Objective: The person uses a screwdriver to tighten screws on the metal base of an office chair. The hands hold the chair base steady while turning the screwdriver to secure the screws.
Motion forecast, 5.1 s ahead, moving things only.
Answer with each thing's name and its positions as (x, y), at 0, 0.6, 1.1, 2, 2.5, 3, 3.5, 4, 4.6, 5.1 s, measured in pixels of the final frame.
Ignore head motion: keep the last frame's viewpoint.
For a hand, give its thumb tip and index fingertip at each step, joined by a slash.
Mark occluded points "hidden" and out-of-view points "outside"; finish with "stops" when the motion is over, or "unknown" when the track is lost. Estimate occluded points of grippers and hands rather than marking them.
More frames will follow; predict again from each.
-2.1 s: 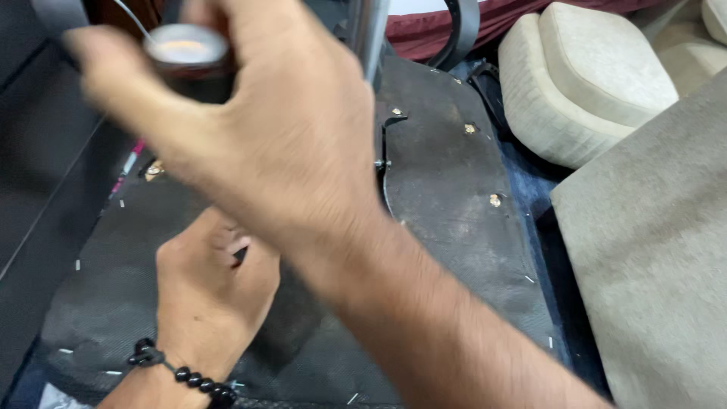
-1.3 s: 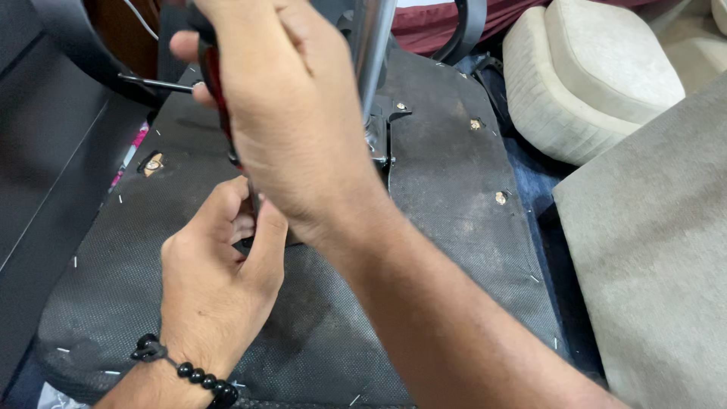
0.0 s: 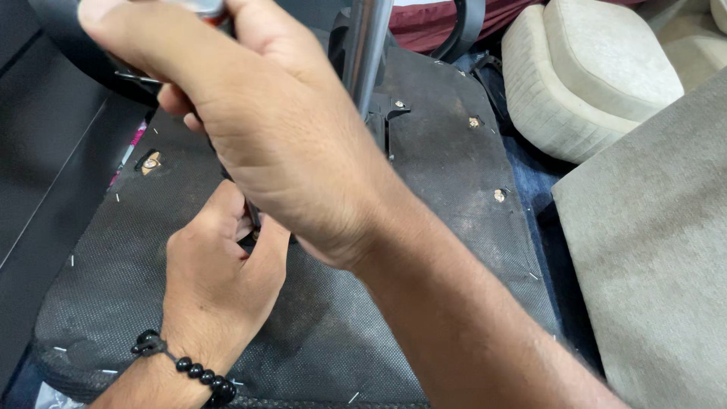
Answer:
red and black screwdriver: (210, 125) (236, 116) (219, 112) (200, 132) (254, 105) (255, 121) (256, 124) (206, 137) (195, 124) (225, 121)
small brass-coloured screw: hidden (256, 234) (258, 236) (258, 237) (258, 237) (249, 242) (241, 245) hidden hidden (255, 241)
left hand: (282, 208)/(270, 215) (285, 205)/(275, 210) (278, 212)/(268, 210) (283, 217)/(270, 210) (284, 211)/(271, 221) (279, 203)/(272, 187) (280, 206)/(268, 190) (272, 203)/(264, 200) (288, 218)/(264, 203) (282, 208)/(267, 220)
right hand: (164, 2)/(157, 83) (109, 35)/(176, 108) (162, 31)/(164, 87) (172, 61)/(174, 72) (204, 58)/(191, 89) (258, 8)/(190, 25) outside/(192, 37) (181, 19)/(166, 85) (221, 63)/(162, 99) outside/(181, 85)

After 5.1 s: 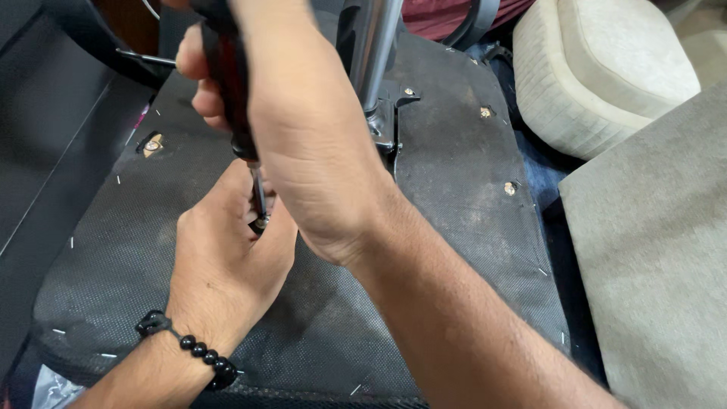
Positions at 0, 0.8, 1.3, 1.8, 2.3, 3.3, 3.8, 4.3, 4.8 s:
red and black screwdriver: (233, 100) (228, 99) (250, 61) (235, 67) (189, 89) (165, 94) (181, 70) (224, 111) (231, 101)
left hand: (288, 194)/(272, 206) (291, 180)/(277, 185) (291, 193)/(282, 198) (301, 200)/(285, 188) (292, 204)/(268, 207) (286, 198)/(269, 216) (282, 200)/(273, 225) (280, 198)/(256, 225) (278, 178)/(279, 186)
right hand: outside/(190, 58) (248, 40)/(176, 49) (234, 22)/(201, 73) (215, 55)/(221, 79) (246, 60)/(167, 73) (238, 96)/(159, 97) (180, 81)/(163, 81) (295, 32)/(231, 41) outside/(203, 41)

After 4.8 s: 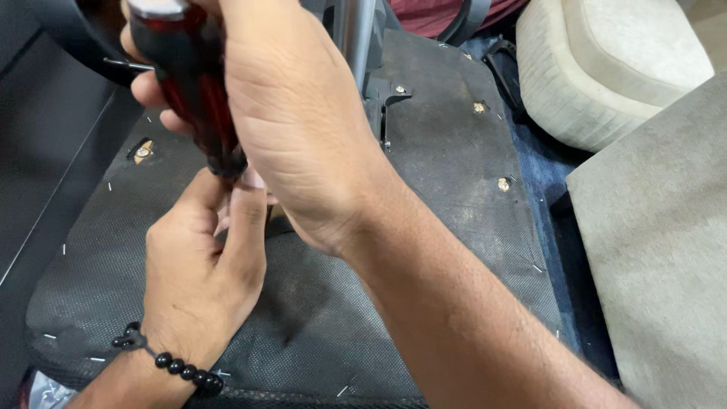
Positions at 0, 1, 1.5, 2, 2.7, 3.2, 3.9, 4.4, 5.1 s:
red and black screwdriver: (200, 105) (241, 50) (261, 44) (219, 47) (241, 33) (253, 118) (189, 46) (169, 47) (166, 63)
left hand: (259, 180)/(263, 188) (243, 203)/(246, 204) (262, 188)/(253, 191) (258, 179)/(255, 197) (258, 183)/(250, 181) (273, 194)/(268, 194) (248, 188)/(242, 198) (277, 202)/(251, 207) (282, 203)/(258, 225)
right hand: outside/(158, 44) (175, 14)/(179, 72) (175, 44)/(195, 73) (156, 47)/(190, 72) (168, 17)/(157, 63) outside/(243, 90) outside/(201, 33) outside/(172, 53) outside/(170, 36)

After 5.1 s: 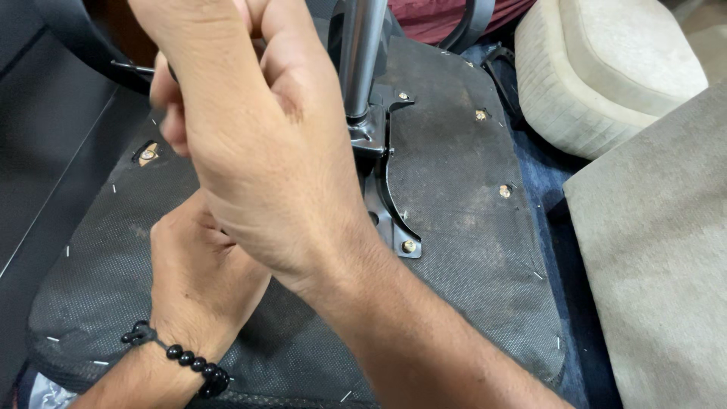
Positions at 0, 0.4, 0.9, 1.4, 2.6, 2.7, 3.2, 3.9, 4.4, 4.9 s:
red and black screwdriver: (176, 70) (257, 123) (189, 117) hidden (169, 84) (200, 60) (241, 100) (230, 13) (239, 25) (248, 37)
left hand: (285, 208)/(260, 230) (277, 197)/(264, 214) (289, 211)/(281, 200) (281, 195)/(281, 204) (271, 217)/(266, 234) (279, 219)/(258, 231) (283, 211)/(268, 207) (264, 201)/(254, 218) (261, 207)/(252, 233) (276, 187)/(260, 183)
right hand: outside/(183, 45) outside/(220, 102) outside/(160, 113) (206, 5)/(204, 65) (76, 51)/(114, 66) (60, 17)/(111, 40) (131, 69)/(201, 138) (52, 23)/(156, 70) (41, 41)/(109, 75) outside/(181, 7)

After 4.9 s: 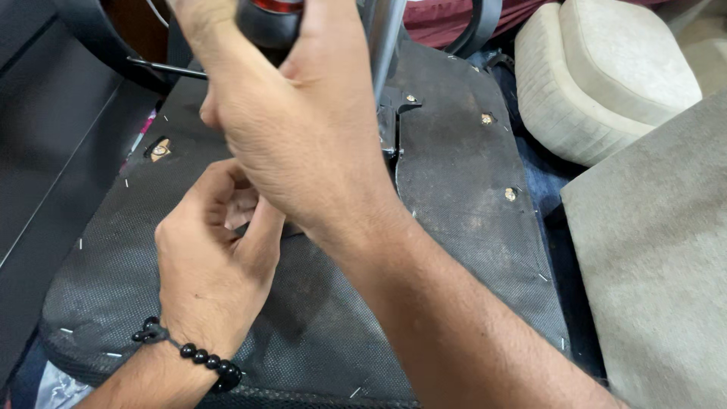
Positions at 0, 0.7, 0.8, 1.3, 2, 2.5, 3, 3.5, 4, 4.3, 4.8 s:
red and black screwdriver: (270, 34) (281, 42) (291, 39) (263, 46) (267, 63) (236, 19) (274, 76) (242, 72) (243, 86) (207, 99) (235, 93)
left hand: (288, 182)/(271, 178) (287, 188)/(280, 203) (289, 190)/(279, 193) (285, 185)/(275, 189) (290, 193)/(279, 216) (297, 197)/(276, 218) (298, 190)/(289, 198) (292, 197)/(281, 208) (300, 200)/(279, 231) (292, 197)/(275, 216) (288, 203)/(273, 231)
right hand: outside/(209, 3) (194, 2)/(207, 28) (210, 5)/(230, 33) (195, 31)/(216, 79) (194, 37)/(238, 31) (169, 38)/(200, 74) (166, 27)/(234, 124) (165, 60)/(200, 102) (137, 20)/(180, 66) (213, 32)/(190, 85) (117, 39)/(163, 114)

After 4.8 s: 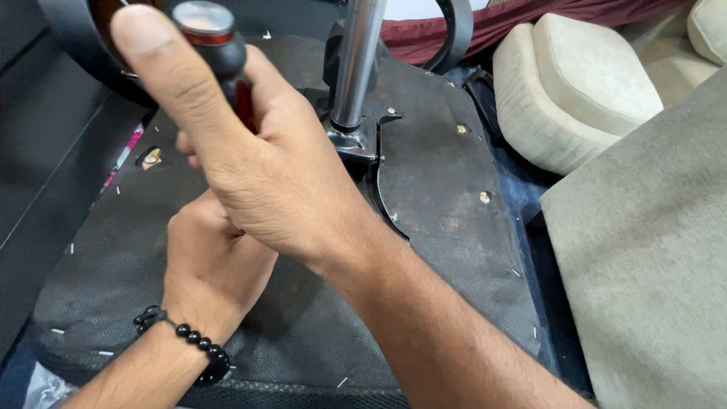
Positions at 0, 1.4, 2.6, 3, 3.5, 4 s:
red and black screwdriver: (234, 100) (204, 112) (218, 93) (219, 90) (224, 92) (229, 95)
left hand: (282, 202)/(268, 228) (285, 210)/(273, 223) (284, 202)/(276, 210) (284, 205)/(272, 222) stops
right hand: (151, 53)/(173, 117) (208, 44)/(185, 90) (140, 81)/(204, 64) (149, 75)/(206, 63) (155, 70)/(213, 66) (166, 76)/(217, 70)

